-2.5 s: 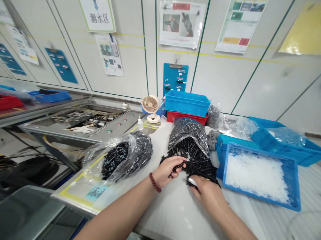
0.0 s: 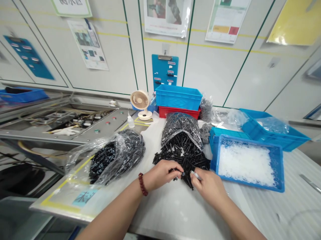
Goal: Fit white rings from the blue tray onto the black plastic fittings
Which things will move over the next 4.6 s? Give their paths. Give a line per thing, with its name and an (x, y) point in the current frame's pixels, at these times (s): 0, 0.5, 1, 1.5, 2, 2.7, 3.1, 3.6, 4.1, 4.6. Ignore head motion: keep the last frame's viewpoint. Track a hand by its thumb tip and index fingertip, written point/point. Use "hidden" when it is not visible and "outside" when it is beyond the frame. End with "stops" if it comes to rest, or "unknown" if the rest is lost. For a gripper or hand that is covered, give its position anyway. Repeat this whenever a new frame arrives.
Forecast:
white pen-shaped applicator tool: (196, 175) (192, 176) (191, 172) (191, 174) (191, 176) (190, 174) (189, 177) (190, 180) (189, 177) (192, 180)
black plastic fitting: (180, 173) (175, 179) (177, 182) (177, 182) (177, 182) (177, 182) (177, 182) (177, 182) (177, 182) hidden
black plastic fitting: hidden hidden (173, 172) (175, 164) (173, 165) (173, 165) (180, 171) (181, 176) (180, 173) (182, 175)
left hand: (180, 173)/(184, 176) (183, 170)/(181, 173) (182, 162)/(182, 165) (181, 162)/(182, 163) (182, 166)/(179, 167) (179, 168)/(181, 168) (181, 171)/(183, 171) (185, 177)/(188, 177) (181, 173)/(186, 174) (183, 175)/(187, 176)
right hand: (192, 174)/(196, 181) (188, 178)/(189, 181) (191, 173)/(188, 176) (191, 175)/(189, 182) (191, 176)/(191, 183) (192, 177)/(192, 182) (190, 179)/(190, 184) (188, 178)/(191, 186) (190, 179)/(187, 183) (188, 178)/(193, 186)

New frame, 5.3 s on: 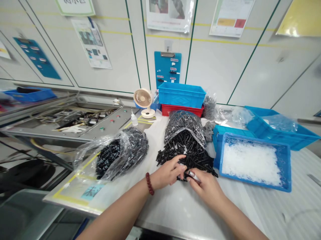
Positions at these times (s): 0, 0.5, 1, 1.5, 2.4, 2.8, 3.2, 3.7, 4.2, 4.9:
white pen-shaped applicator tool: (194, 175) (197, 175) (196, 169) (193, 170) (193, 178) (190, 174) (193, 176) (195, 177) (192, 180) (195, 177)
black plastic fitting: hidden (188, 171) (183, 164) (180, 162) (184, 174) (183, 171) (184, 172) (185, 172) (180, 176) hidden
left hand: (186, 166)/(186, 157) (192, 172)/(191, 175) (188, 168)/(188, 165) (183, 161)/(184, 162) (185, 175)/(187, 175) (184, 171)/(187, 172) (185, 172)/(187, 173) (185, 172)/(188, 173) (184, 167)/(186, 154) (194, 172)/(194, 157)
right hand: (189, 178)/(188, 179) (190, 176)/(188, 180) (194, 173)/(191, 166) (195, 172)/(196, 180) (191, 177)/(195, 184) (193, 177)/(190, 181) (192, 176)/(194, 183) (192, 175)/(198, 182) (187, 180)/(188, 181) (190, 176)/(188, 177)

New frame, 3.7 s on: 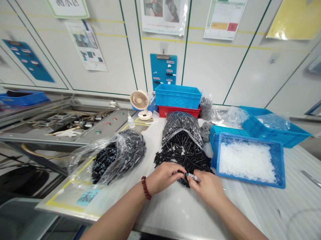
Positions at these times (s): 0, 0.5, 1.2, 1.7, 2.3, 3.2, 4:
white pen-shaped applicator tool: (193, 177) (190, 181) (193, 177) (193, 168) (189, 174) (189, 176) (191, 178)
black plastic fitting: hidden hidden (184, 167) (175, 162) (180, 170) (181, 173) (183, 175)
left hand: (183, 173)/(186, 174) (181, 168)/(184, 154) (191, 172)/(191, 157) (179, 163)/(182, 162) (180, 170)/(183, 171) (182, 174)/(185, 174) (182, 174)/(185, 176)
right hand: (190, 175)/(196, 182) (185, 181)/(186, 182) (188, 177)/(186, 177) (194, 171)/(189, 170) (193, 177)/(191, 180) (191, 179)/(190, 183) (188, 178)/(193, 185)

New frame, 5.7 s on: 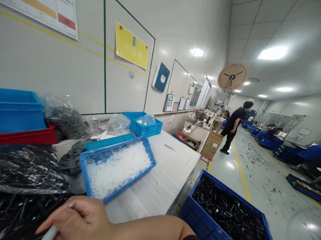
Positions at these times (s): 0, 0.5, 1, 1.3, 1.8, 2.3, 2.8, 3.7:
white pen-shaped applicator tool: hidden hidden hidden outside outside outside (20, 232) outside

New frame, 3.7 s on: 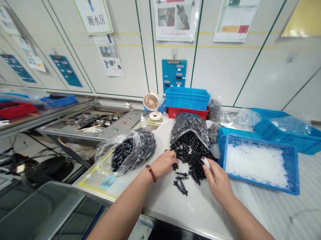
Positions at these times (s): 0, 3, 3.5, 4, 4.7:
white pen-shaped applicator tool: (206, 163) hidden hidden (201, 169) (201, 170)
black plastic fitting: (175, 166) hidden hidden (176, 163) (182, 163)

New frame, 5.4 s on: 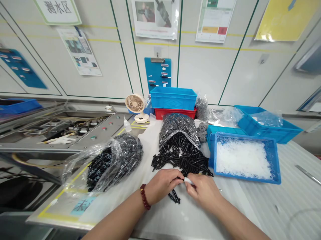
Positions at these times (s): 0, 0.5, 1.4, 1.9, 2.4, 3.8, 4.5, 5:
white pen-shaped applicator tool: (188, 181) (188, 179) (190, 179) (190, 179) (184, 193) (189, 178) (187, 178) (189, 180)
black plastic fitting: (181, 179) (181, 178) (182, 178) (173, 184) hidden hidden hidden hidden
black plastic fitting: hidden hidden hidden hidden (177, 181) (181, 175) stops
left hand: (183, 179)/(183, 181) (182, 178)/(186, 177) (181, 178)/(185, 177) (176, 166)/(176, 154) (183, 175)/(184, 157) (180, 176)/(181, 178) (181, 176)/(185, 177) (181, 177)/(185, 178)
right hand: (187, 181)/(189, 186) (187, 181)/(189, 185) (187, 179)/(192, 185) (184, 180)/(189, 185) (179, 190)/(178, 189) (188, 180)/(189, 185) (188, 181)/(187, 185) (186, 180)/(191, 186)

